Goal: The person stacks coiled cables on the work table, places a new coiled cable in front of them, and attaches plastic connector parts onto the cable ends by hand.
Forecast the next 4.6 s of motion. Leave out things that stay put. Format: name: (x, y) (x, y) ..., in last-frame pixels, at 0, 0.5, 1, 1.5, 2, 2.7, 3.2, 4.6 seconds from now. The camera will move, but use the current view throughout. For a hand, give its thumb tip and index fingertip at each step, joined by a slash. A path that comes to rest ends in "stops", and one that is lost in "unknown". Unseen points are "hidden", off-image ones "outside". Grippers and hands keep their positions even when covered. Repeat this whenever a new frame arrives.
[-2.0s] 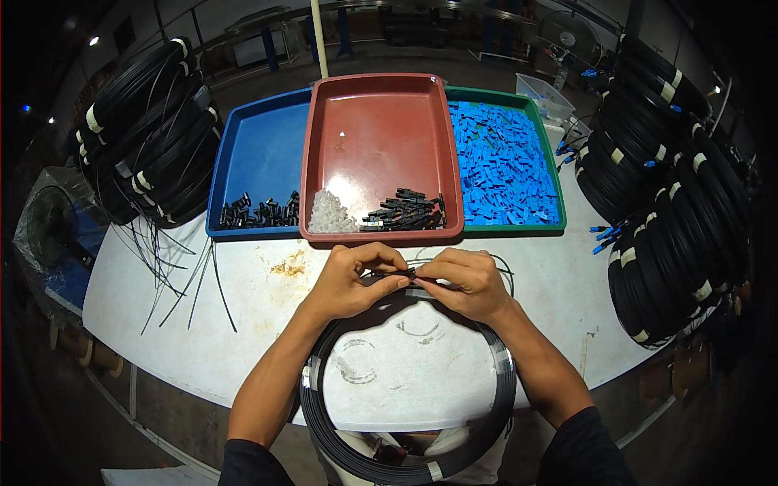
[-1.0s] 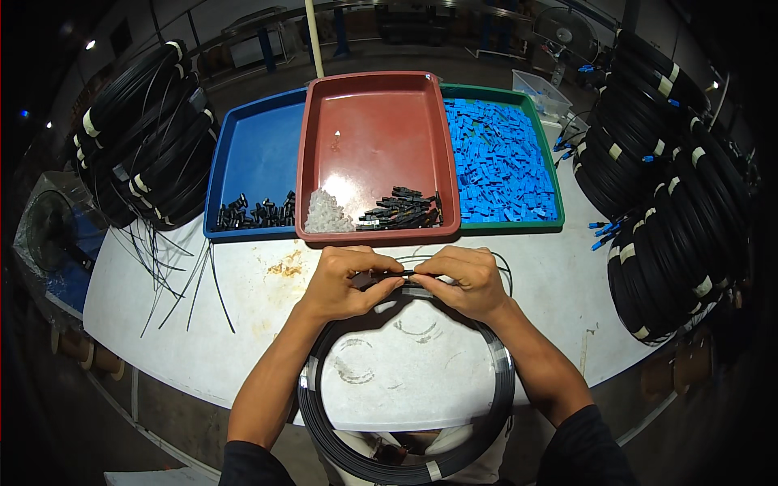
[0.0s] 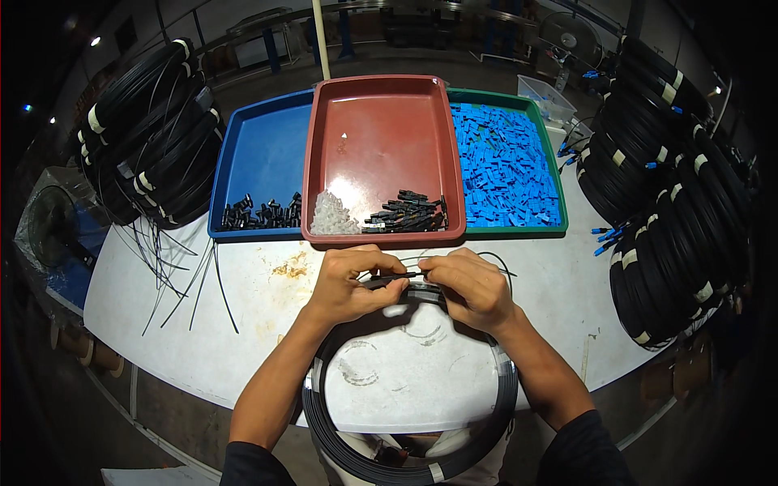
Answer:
black connector body: (382, 281) (390, 285) hidden hidden hidden hidden hidden (406, 273)
left hand: (401, 282)/(399, 270) (411, 286)/(410, 273) (410, 288)/(414, 282) (407, 291)/(415, 283) (405, 294)/(414, 286) (408, 292)/(414, 284) (406, 290)/(413, 284) (396, 275)/(386, 242)
right hand: (442, 284)/(432, 272) (428, 290)/(427, 280) (427, 286)/(428, 281) (429, 286)/(432, 286) (427, 290)/(431, 285) (429, 288)/(431, 284) (424, 290)/(429, 284) (449, 286)/(406, 266)

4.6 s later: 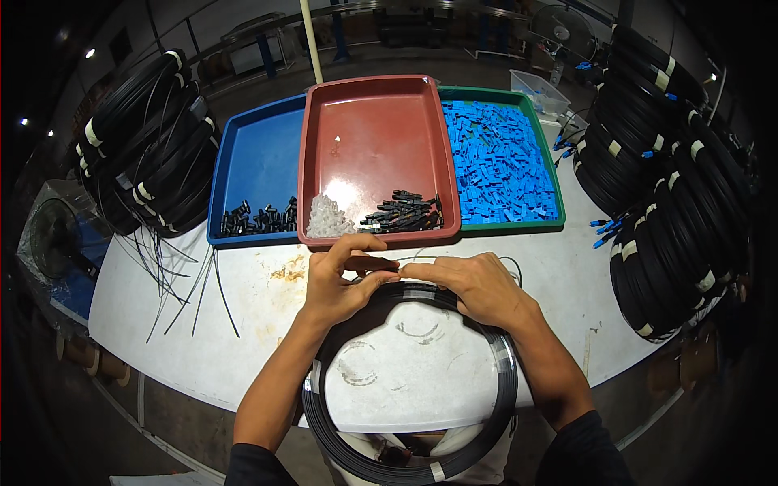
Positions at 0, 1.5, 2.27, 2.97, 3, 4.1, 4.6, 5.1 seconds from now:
small translucent white cap: hidden hidden hidden (342, 193) (343, 196) (399, 268) (399, 271) (396, 278)
left hand: (394, 275)/(381, 243) (304, 217)/(303, 209) (325, 197)/(338, 188) (334, 198)/(346, 191) (338, 200)/(350, 193) (390, 271)/(382, 240) (390, 272)/(382, 242) (391, 276)/(384, 249)
right hand: (447, 284)/(403, 266) (437, 277)/(414, 269) (446, 288)/(419, 277) (447, 279)/(427, 272) (447, 280)/(427, 272) (440, 275)/(427, 264) (442, 278)/(423, 267) (437, 286)/(419, 276)

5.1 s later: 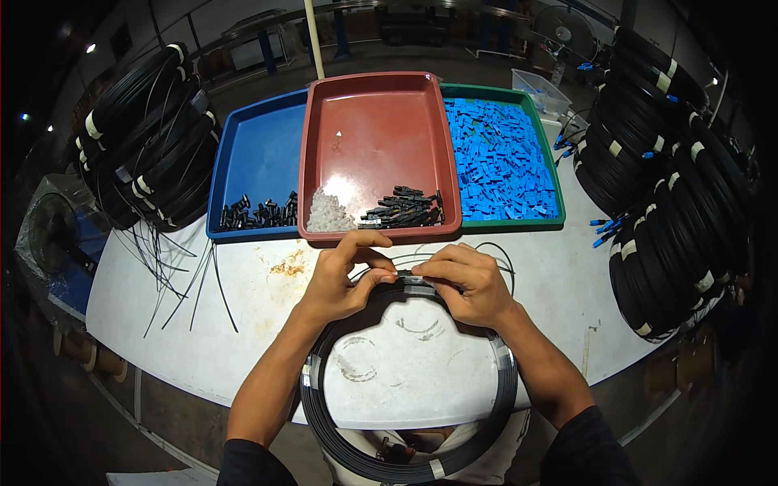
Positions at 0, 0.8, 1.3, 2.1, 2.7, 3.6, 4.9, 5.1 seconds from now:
coiled black cable: (408, 382) (409, 383) (410, 383) (413, 377) (414, 367) (435, 341) (416, 369) (410, 375)
black connector body: (406, 273) (409, 286) (407, 286) (431, 240) (497, 202) (480, 215) (474, 215) (463, 224)
small translucent white cap: (395, 273) (397, 287) (395, 287) (413, 237) (485, 189) (466, 206) (461, 208) (446, 221)
blue connector housing: hidden hidden hidden hidden hidden hidden (469, 147) (408, 182)
left hand: (390, 272)/(383, 244) (393, 290)/(394, 281) (391, 290)/(392, 287) (382, 274)/(378, 247) (433, 216)/(443, 205) (464, 164)/(474, 163) (465, 156)/(463, 142) (402, 189)/(399, 172)
right hand: (436, 282)/(419, 272) (427, 290)/(425, 281) (427, 288)/(423, 283) (444, 249)/(445, 240) (501, 212)/(507, 205) (488, 226)/(494, 217) (482, 223)/(488, 215) (463, 231)/(466, 222)

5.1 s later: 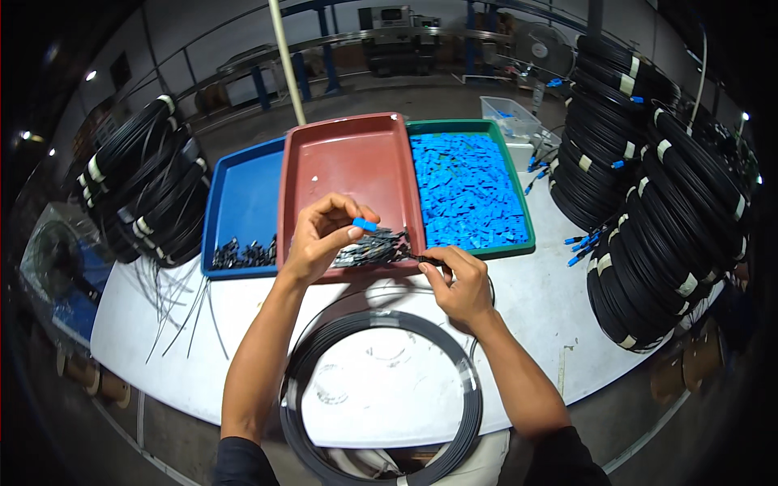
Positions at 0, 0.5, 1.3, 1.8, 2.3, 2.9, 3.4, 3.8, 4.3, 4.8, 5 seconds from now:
black connector body: (424, 259) (381, 299) (372, 305) (367, 310) (369, 311) (372, 309) (388, 282) (377, 293) (374, 302) stops
small translucent white cap: (408, 256) (364, 300) hidden hidden hidden hidden (366, 281) (358, 295) hidden hidden hidden
blue connector housing: (365, 225) (343, 284) (361, 305) hidden hidden hidden (342, 289) (345, 295) (357, 305) stops
left hand: (359, 232)/(356, 216) (339, 290)/(345, 276) (361, 310)/(362, 299) (360, 311)/(358, 301) (359, 310)/(359, 299) (360, 306)/(357, 299) (336, 292)/(331, 264) (338, 297)/(331, 264) (354, 310)/(348, 281) (364, 316)/(357, 290) (365, 320)/(357, 287)
right hand: (425, 265)/(428, 256) (396, 307)/(393, 298) (391, 318)/(379, 304) (383, 329)/(367, 308) (382, 329)/(371, 310) (386, 319)/(380, 301) (404, 290)/(404, 281) (401, 297)/(400, 289) (396, 305)/(395, 297) (384, 319)/(388, 309) (389, 310)/(393, 303)

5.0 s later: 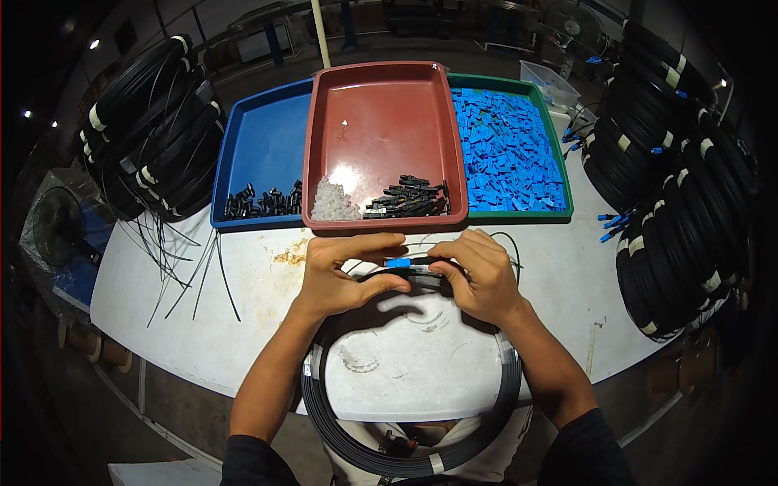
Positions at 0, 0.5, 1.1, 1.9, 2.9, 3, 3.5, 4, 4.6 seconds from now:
black connector body: (417, 261) (418, 262) (419, 271) (419, 279) (420, 269) stops
blue connector housing: (397, 262) (398, 263) (398, 274) (398, 282) (401, 272) (401, 276) (401, 271) (402, 273) hidden
left hand: (406, 277)/(400, 239) (400, 269)/(400, 253) (405, 282)/(404, 267) (406, 288)/(403, 275) (409, 281)/(404, 268) (409, 282)/(404, 269) (409, 279)/(405, 266) (410, 281)/(406, 267) (414, 279)/(415, 268)
right hand: (433, 267)/(439, 259) (430, 268)/(437, 259) (430, 276)/(440, 268) (429, 282)/(442, 275) (429, 276)/(441, 271) (429, 276)/(439, 271) (431, 274)/(441, 268) (429, 276)/(436, 268) (430, 280)/(429, 268)

